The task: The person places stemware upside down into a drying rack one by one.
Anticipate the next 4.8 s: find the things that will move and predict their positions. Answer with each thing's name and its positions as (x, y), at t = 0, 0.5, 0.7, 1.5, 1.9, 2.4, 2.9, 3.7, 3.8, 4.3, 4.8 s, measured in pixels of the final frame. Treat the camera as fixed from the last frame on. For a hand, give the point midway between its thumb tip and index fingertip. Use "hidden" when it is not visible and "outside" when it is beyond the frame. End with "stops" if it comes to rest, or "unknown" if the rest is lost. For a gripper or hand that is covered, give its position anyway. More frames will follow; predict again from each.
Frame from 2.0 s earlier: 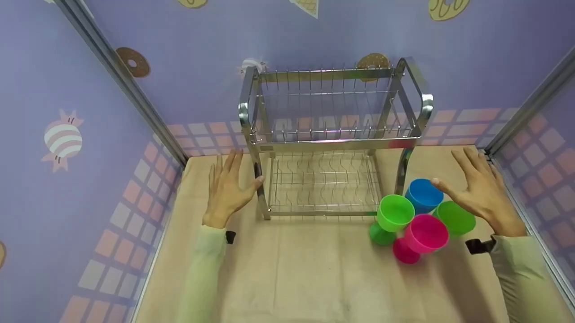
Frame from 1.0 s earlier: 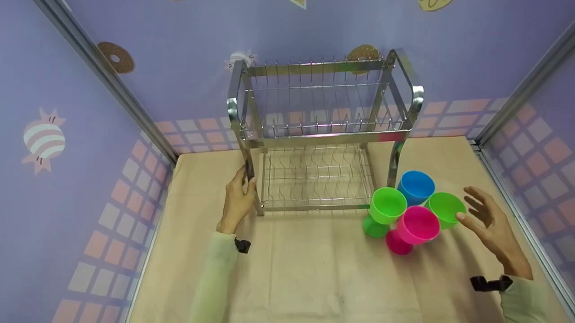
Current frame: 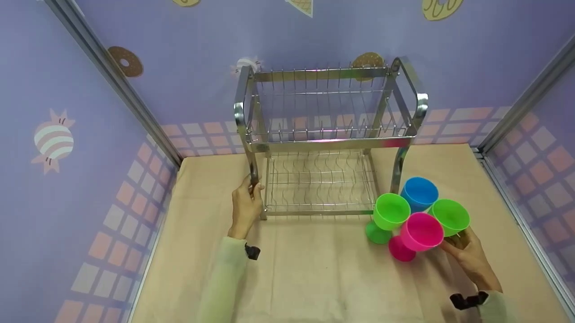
green plastic goblet: (447, 219) (448, 219) (448, 219) (460, 215) (474, 205) (452, 190) (410, 192) (375, 195) (370, 196) (356, 200) (353, 201)
left hand: (257, 177) (257, 177) (257, 177) (257, 178) (255, 177) (248, 175) (269, 183) (307, 195) (311, 195) (328, 196) (330, 197)
right hand: (438, 224) (437, 223) (437, 222) (451, 217) (466, 206) (451, 194) (412, 190) (375, 191) (371, 193) (357, 198) (352, 199)

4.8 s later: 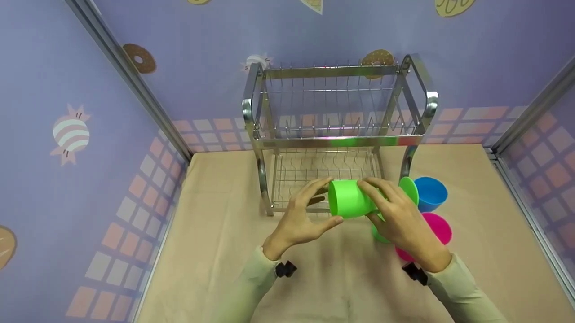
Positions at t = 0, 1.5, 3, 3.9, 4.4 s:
green plastic goblet: (358, 198) (353, 189) (370, 181) (381, 145) (384, 113)
left hand: (335, 194) (321, 188) (321, 185) (261, 169) (259, 166)
right hand: (358, 197) (359, 207) (372, 174) (381, 136) (382, 105)

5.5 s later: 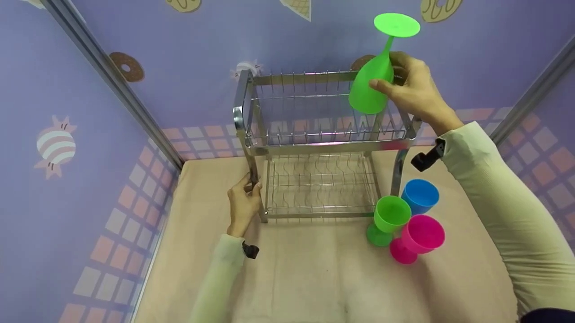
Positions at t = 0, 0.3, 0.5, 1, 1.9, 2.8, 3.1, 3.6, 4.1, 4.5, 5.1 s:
right hand: (371, 67) (373, 69) (373, 71) (375, 72) (380, 68) (431, 97) (443, 130) (451, 177) (448, 212) (440, 237) (418, 244)

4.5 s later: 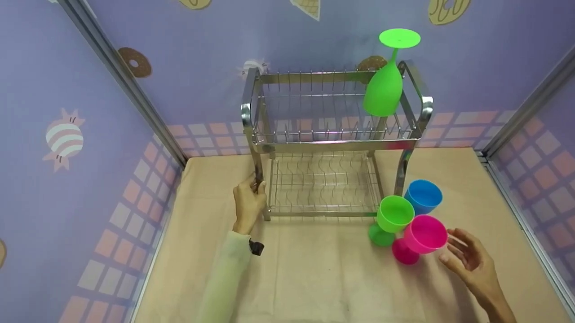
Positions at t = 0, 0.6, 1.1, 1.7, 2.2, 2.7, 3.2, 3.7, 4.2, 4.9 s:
pink plastic goblet: (420, 239) (420, 239) (421, 239) (420, 238) (429, 240) (441, 233) (424, 224) (394, 221) (372, 223) (362, 225)
left hand: (262, 177) (262, 178) (262, 177) (262, 177) (262, 176) (256, 178) (264, 187) (299, 202) (332, 218) (342, 222)
right hand: (443, 238) (421, 245) (416, 239) (417, 236) (426, 238) (439, 231) (424, 226) (388, 219) (368, 223) (357, 225)

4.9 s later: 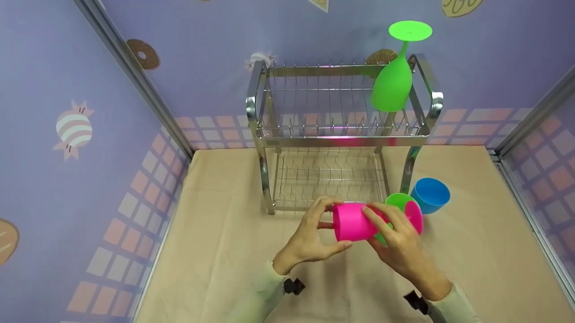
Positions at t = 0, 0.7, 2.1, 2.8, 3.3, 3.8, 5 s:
pink plastic goblet: (364, 222) (362, 216) (368, 211) (376, 195) (382, 150) (377, 78) (351, 68)
left hand: (345, 218) (339, 215) (343, 211) (333, 201) (289, 181) (261, 169) (267, 174)
right hand: (360, 221) (364, 227) (370, 204) (378, 187) (380, 141) (374, 73) (346, 60)

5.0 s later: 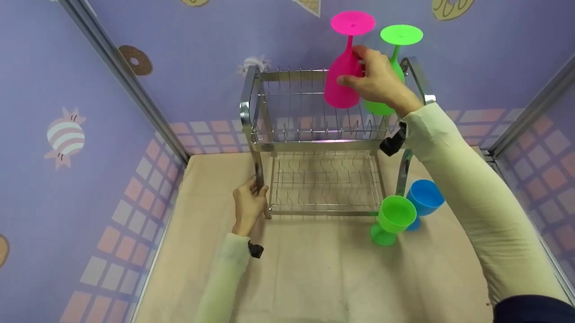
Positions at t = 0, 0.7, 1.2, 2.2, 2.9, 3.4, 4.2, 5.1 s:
right hand: (339, 64) (339, 73) (343, 70) (380, 102) (431, 164) (431, 199) (397, 221) (388, 217)

